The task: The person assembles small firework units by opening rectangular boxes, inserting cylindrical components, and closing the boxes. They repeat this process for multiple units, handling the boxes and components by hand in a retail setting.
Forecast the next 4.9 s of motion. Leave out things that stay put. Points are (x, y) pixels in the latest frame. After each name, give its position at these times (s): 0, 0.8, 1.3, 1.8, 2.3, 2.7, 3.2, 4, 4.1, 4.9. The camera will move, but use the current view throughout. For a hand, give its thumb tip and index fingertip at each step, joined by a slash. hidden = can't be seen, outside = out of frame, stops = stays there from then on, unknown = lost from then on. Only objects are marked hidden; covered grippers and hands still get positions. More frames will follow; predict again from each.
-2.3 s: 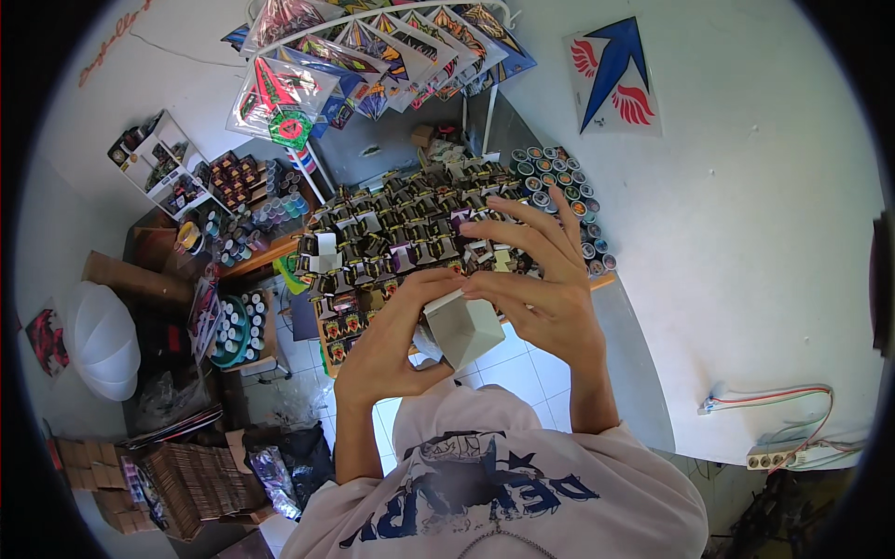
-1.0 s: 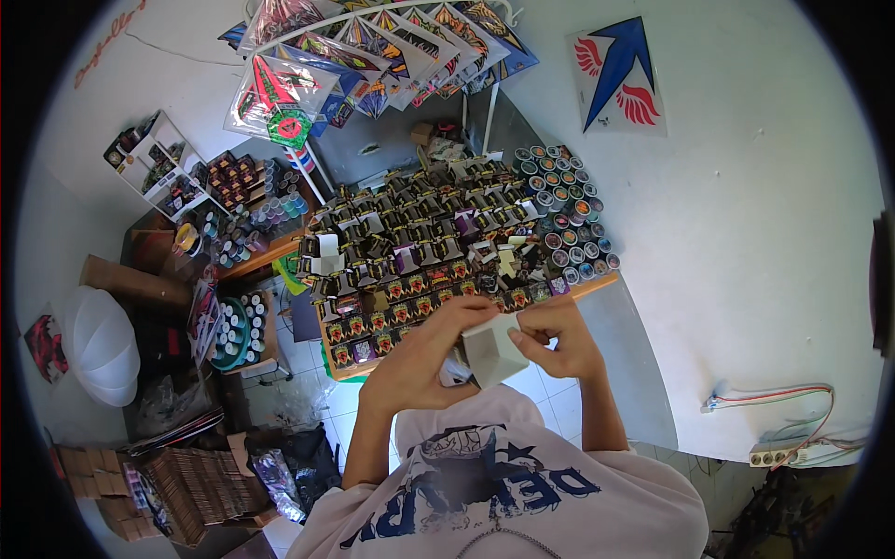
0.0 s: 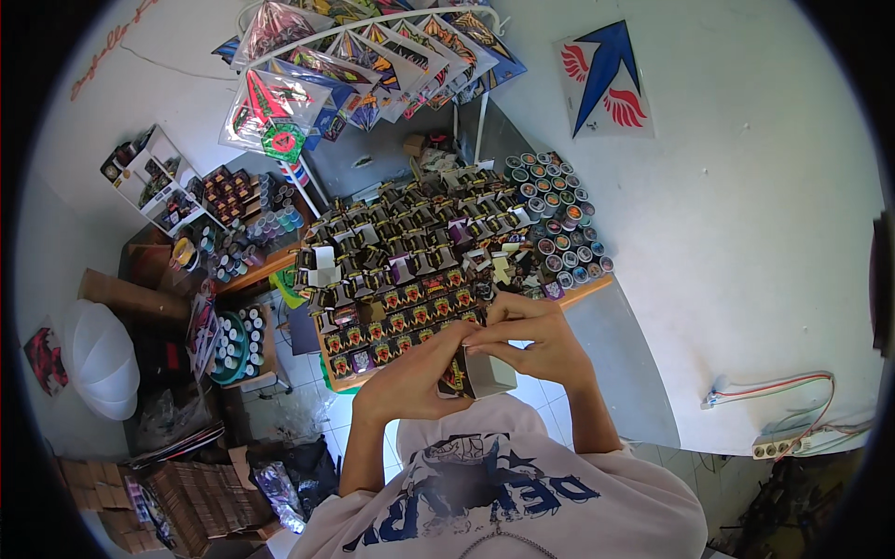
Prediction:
small open carton with white interior: (480, 369) (517, 312) (520, 290) (500, 295) (497, 297) (495, 289) (496, 292) (497, 296) (495, 296) (491, 306)
small printed cardboard insert: hidden hidden hidden hidden hidden (498, 266) (494, 287) (493, 287) (490, 287) (486, 302)
pale yellow cardboard piece: hidden hidden (500, 260) (500, 260) (503, 256) (505, 232) stops
left hand: (471, 399)/(478, 335) (545, 348)/(499, 269) (544, 304)/(505, 269) (520, 301)/(488, 280) (517, 301)/(484, 284) (516, 293)/(482, 277) (517, 297)/(486, 280) (518, 303)/(483, 283) (516, 303)/(482, 283) (511, 310)/(480, 294)
right hand: (476, 345)/(467, 335) (526, 292)/(523, 284) (531, 268)/(527, 267) (515, 270)/(513, 264) (505, 266)/(505, 258) (512, 265)/(506, 262) (513, 262)/(503, 257) (499, 286)/(485, 271) (499, 286)/(484, 271) (498, 285)/(497, 279)

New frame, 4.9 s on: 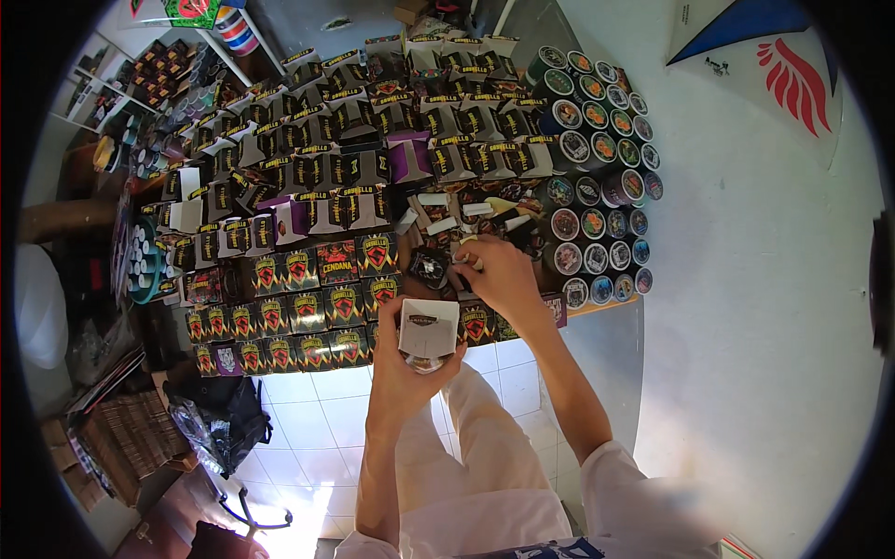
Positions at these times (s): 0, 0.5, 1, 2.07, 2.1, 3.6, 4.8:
small open carton with white interior: (428, 331) (432, 330) (433, 325) (438, 327) (438, 329) (435, 337) (437, 356)
pale yellow cardboard piece: (488, 247) (488, 247) (488, 247) (488, 247) (488, 247) (488, 247) (459, 239)
left hand: (463, 349)/(414, 301) (464, 349)/(417, 300) (467, 345)/(420, 294) (480, 350)/(435, 286) (481, 351)/(437, 286) (464, 361)/(425, 304) (465, 382)/(432, 318)
right hand: (460, 268)/(462, 255) (475, 257)/(470, 243) (486, 263)/(479, 247) (457, 312)/(422, 258) (456, 311)/(419, 257) (486, 263)/(492, 200) (461, 253)/(463, 222)

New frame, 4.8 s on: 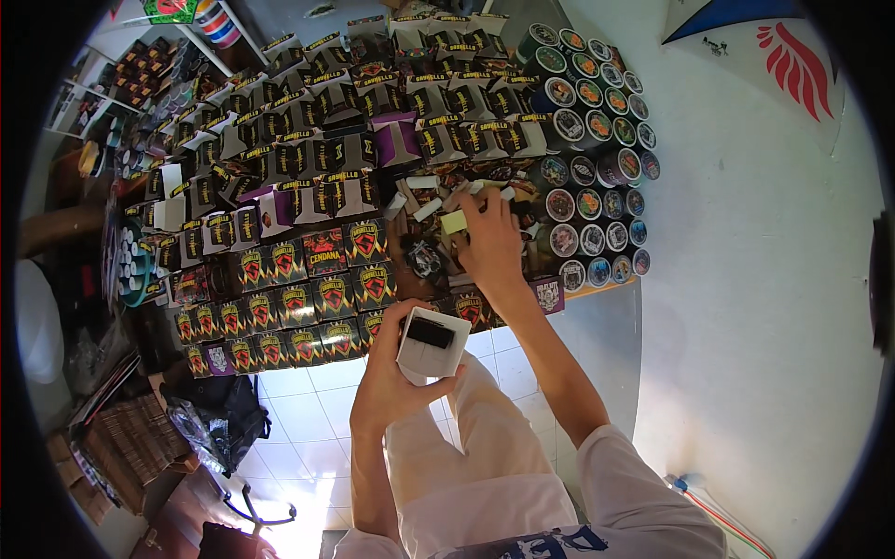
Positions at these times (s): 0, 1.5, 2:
small open carton with white interior: (432, 345) (411, 390) (380, 508)
black rectangular insert: (431, 333) (413, 380) (385, 513)
round black and white component: (424, 259) (487, 300) (624, 543)
left hand: (462, 372)/(426, 306) (449, 419)/(401, 345) (464, 534)/(347, 454)
right hand: (454, 236)/(456, 205) (501, 317)/(469, 307) (631, 510)/(643, 434)

